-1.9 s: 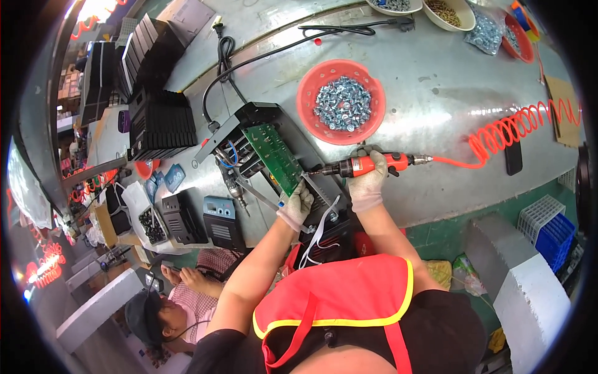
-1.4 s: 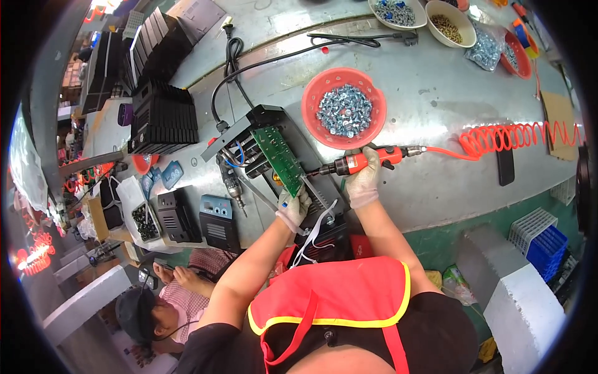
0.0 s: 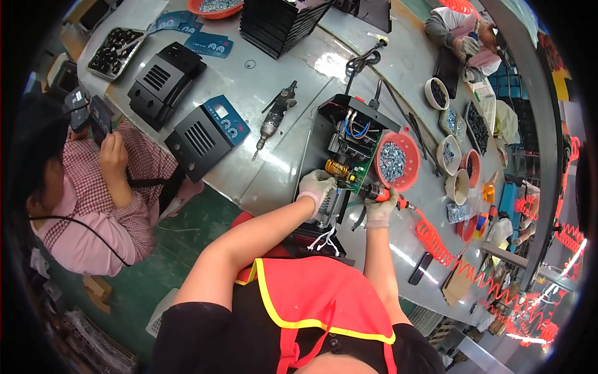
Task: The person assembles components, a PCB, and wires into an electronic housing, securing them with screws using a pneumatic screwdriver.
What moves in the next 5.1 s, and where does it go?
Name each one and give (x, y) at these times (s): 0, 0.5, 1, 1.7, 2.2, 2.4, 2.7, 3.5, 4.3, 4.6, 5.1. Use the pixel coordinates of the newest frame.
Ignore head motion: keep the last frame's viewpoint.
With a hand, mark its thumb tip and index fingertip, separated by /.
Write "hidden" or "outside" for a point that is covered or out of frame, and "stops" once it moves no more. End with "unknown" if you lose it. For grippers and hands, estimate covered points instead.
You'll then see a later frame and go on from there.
left hand: (334, 178)/(333, 177) (336, 182)/(336, 179) (336, 181)/(335, 179) (336, 180)/(334, 179) (335, 180)/(333, 180) (335, 179)/(333, 179) (336, 181)/(333, 178) (323, 178)/(325, 174) (313, 176)/(314, 176) (321, 179)/(318, 182) (327, 179)/(316, 182)
right hand: (392, 186)/(386, 184) (392, 188)/(387, 186) (392, 189)/(386, 186) (392, 188)/(386, 185) (392, 188)/(386, 185) (392, 188)/(386, 185) (391, 187)/(387, 186) (385, 192)/(381, 189) (381, 189)/(379, 187) stops

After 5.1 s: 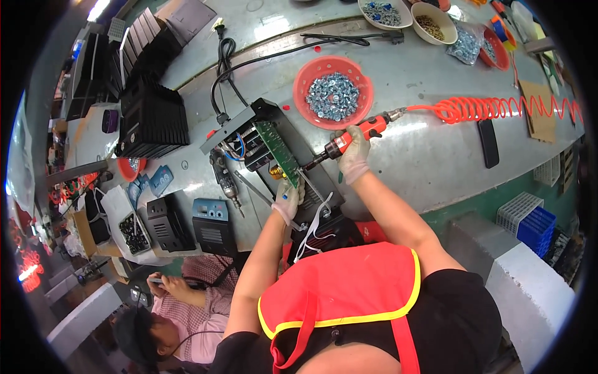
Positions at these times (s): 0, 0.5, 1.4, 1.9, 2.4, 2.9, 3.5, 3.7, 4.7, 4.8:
left hand: (301, 174)/(299, 183) (292, 174)/(297, 183) (296, 181)/(297, 187) (371, 146)/(363, 113) (376, 134)/(371, 126) (270, 191)/(279, 192) (299, 173)/(299, 172) (302, 176)/(297, 169) (293, 203)/(298, 197) (283, 205)/(288, 202)
right hand: (349, 126)/(347, 127) (348, 129)/(345, 129) (346, 128)/(343, 129) (333, 139)/(330, 134) (350, 143)/(339, 136) (351, 126)/(347, 124) (352, 125)/(350, 124) (352, 125)/(351, 124) (354, 128)/(351, 129) (353, 127)/(350, 129)

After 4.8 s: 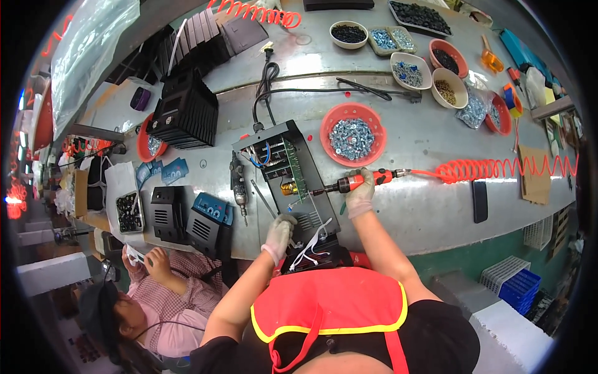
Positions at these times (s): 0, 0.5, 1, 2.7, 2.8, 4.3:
red pneumatic screwdriver: (360, 180) (372, 177) (366, 177) (357, 186) (356, 185) (353, 180)
left hand: (287, 223)/(293, 221) (378, 185)/(373, 175) (377, 184)/(371, 181) (280, 191)/(285, 206) (281, 192)/(286, 206) (287, 196)/(286, 205)

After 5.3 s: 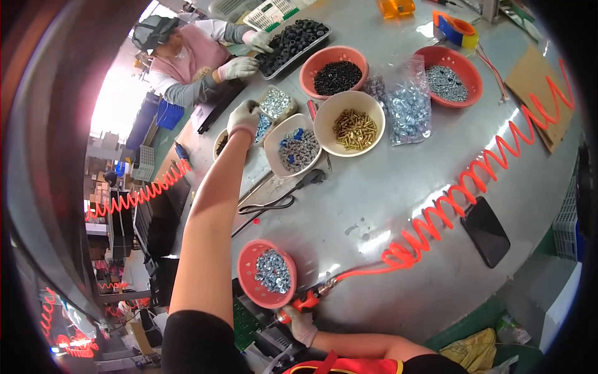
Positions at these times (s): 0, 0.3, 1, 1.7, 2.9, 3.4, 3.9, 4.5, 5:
red pneumatic screwdriver: (297, 308) (299, 309) (300, 304) (298, 299) (298, 293) (297, 295) stops
left hand: (256, 109)/(255, 104) (277, 107)/(277, 99) (256, 102)/(260, 98) (235, 356)/(238, 350) (272, 312)/(276, 312) (269, 313)/(273, 313) (271, 312)/(276, 312) (272, 315)/(274, 314) (277, 316)/(276, 319)
right hand: (286, 305)/(286, 302) (284, 312)/(284, 307) (288, 305)/(287, 301) (298, 281)/(297, 279) (295, 274)/(296, 272) (294, 277)/(297, 275) (295, 278)/(297, 277) (295, 284)/(297, 283) (297, 282)/(299, 281)

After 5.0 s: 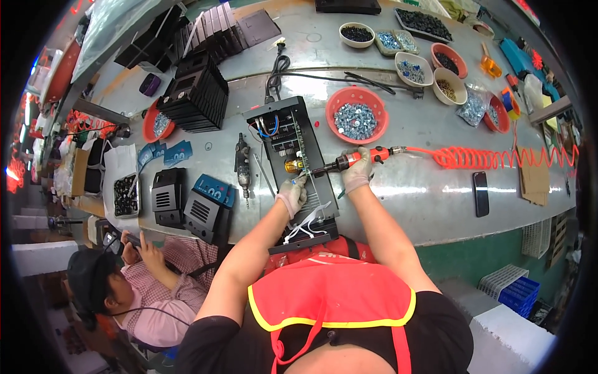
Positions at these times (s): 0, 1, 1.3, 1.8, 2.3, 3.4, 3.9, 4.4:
red pneumatic screwdriver: (358, 158) (425, 171) (423, 186) stops
black electronics housing with green circuit board: (296, 169) (296, 169) (299, 174) (301, 178) (301, 180) (301, 189) (295, 199) (292, 200)
left hand: (305, 177)/(301, 179) (272, 220)/(265, 204) (285, 234)/(283, 221) (286, 239)/(291, 233) (282, 235)/(289, 224) (288, 260)/(288, 255) (296, 260)/(294, 257) (307, 255)/(304, 256)
right hand: (359, 148)/(358, 149) (412, 165)/(417, 167) (376, 213)/(377, 191) (346, 222)/(339, 213) (372, 218)/(369, 211) (337, 211)/(333, 207) (285, 209)/(293, 217) (286, 208)/(292, 213)

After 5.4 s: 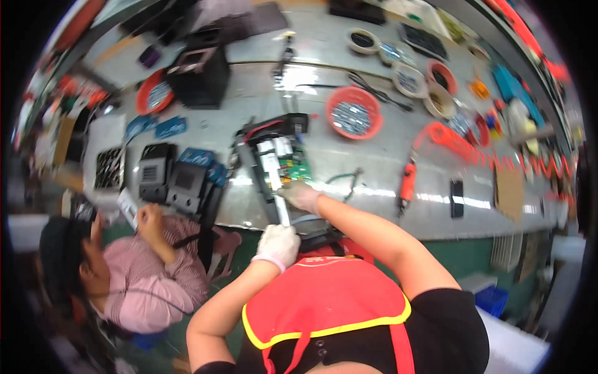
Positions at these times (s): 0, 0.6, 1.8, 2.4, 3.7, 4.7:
red pneumatic screwdriver: (407, 184) (407, 184) (425, 195) (408, 232) (310, 137) (285, 140)
left hand: (293, 243)/(289, 242) (314, 232)/(311, 223) (341, 219)/(342, 214) (322, 223)/(326, 219) (281, 196)/(278, 181) (285, 191)/(277, 184)
right hand: (279, 191)/(284, 193) (362, 185)/(363, 182) (414, 199)/(418, 178) (386, 240)/(399, 214) (289, 141)/(294, 119) (267, 152)/(263, 132)

